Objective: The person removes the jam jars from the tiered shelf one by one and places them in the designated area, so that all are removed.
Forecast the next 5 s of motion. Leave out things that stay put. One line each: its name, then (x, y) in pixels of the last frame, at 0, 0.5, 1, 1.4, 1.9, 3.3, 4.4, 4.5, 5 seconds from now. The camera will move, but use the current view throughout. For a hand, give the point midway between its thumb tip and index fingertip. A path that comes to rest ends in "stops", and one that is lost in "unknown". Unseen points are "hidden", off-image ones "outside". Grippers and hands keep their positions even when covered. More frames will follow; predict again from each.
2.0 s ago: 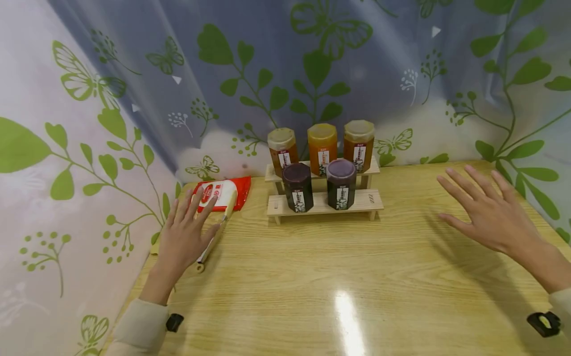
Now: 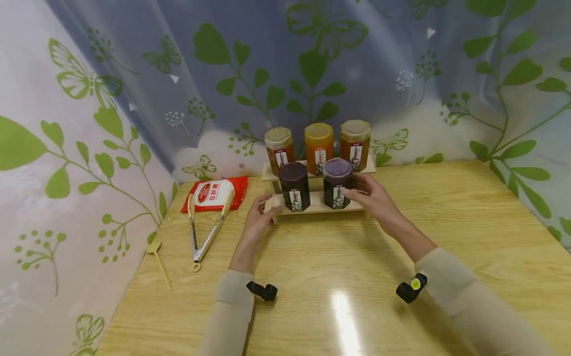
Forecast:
dark jam jar with light purple lid: (337, 183) (338, 183) (339, 185) (346, 188) (359, 190) (447, 164) (468, 168) stops
right hand: (344, 183) (336, 182) (335, 184) (340, 187) (353, 189) (437, 162) (462, 162) (462, 163) (458, 165)

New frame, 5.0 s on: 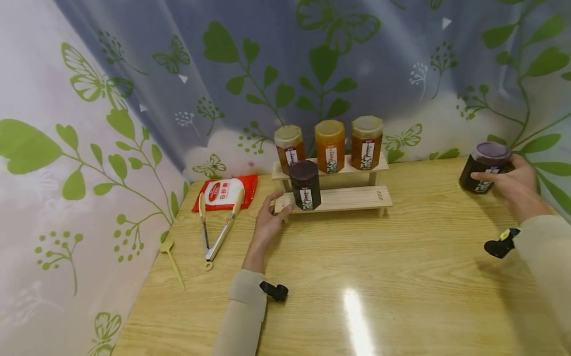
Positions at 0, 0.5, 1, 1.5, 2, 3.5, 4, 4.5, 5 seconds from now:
right hand: (476, 161) (474, 164) (483, 159) (484, 141) (459, 143) (376, 182) (346, 189) (325, 186) (310, 187)

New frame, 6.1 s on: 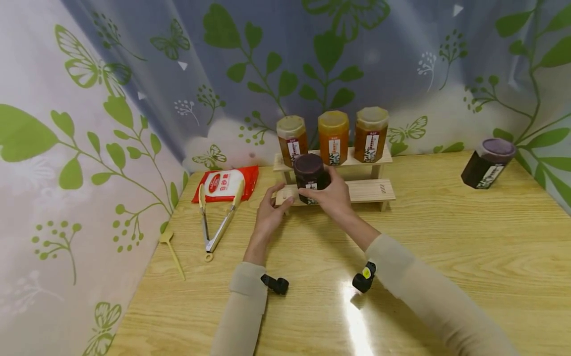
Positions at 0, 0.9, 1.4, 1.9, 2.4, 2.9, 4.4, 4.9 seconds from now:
dark jam jar with dark purple lid: (310, 178) (335, 180) (368, 178) (406, 171) (428, 168) (438, 169) stops
right hand: (308, 178) (332, 180) (362, 176) (397, 168) (416, 165) (427, 166) (429, 161) (431, 160)

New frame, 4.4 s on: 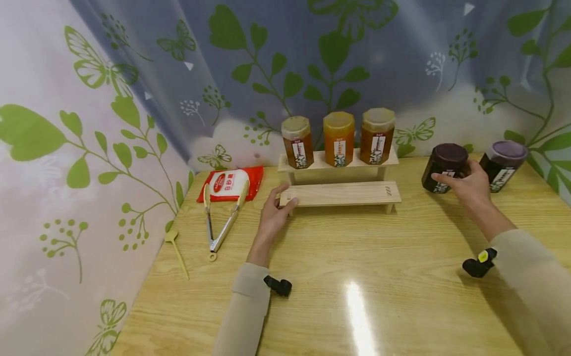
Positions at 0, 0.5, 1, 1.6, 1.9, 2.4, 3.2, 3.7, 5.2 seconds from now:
amber jam jar with cream lid: (377, 136) (377, 136) (377, 136) (377, 136) (377, 136) (377, 136) (377, 136) (381, 138) (406, 154)
right hand: (436, 163) (439, 162) (444, 150) (426, 133) (407, 133) (381, 137) (370, 137) (372, 140) (394, 152)

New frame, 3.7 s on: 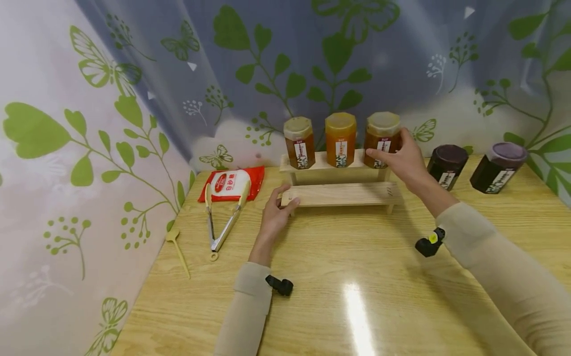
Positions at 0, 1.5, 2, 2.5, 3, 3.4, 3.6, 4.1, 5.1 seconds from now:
amber jam jar with cream lid: (382, 139) (407, 155) (427, 163) (452, 179) (481, 192) (501, 199) (505, 199) (522, 197) (526, 199)
right hand: (374, 141) (396, 152) (414, 161) (436, 177) (461, 190) (480, 195) (484, 193) (503, 189) (504, 190)

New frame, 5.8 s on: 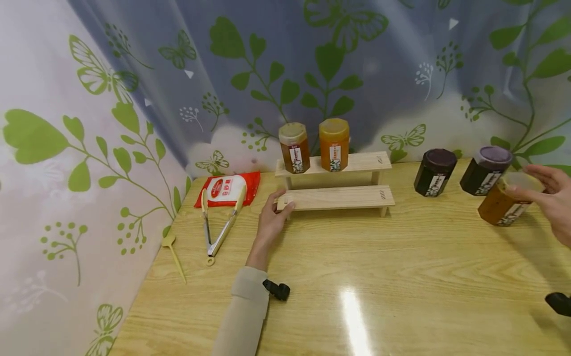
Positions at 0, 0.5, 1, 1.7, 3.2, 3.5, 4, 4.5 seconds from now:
right hand: (510, 174) (511, 162) (486, 149) (429, 148) (345, 151) (336, 148) (330, 146) (334, 149)

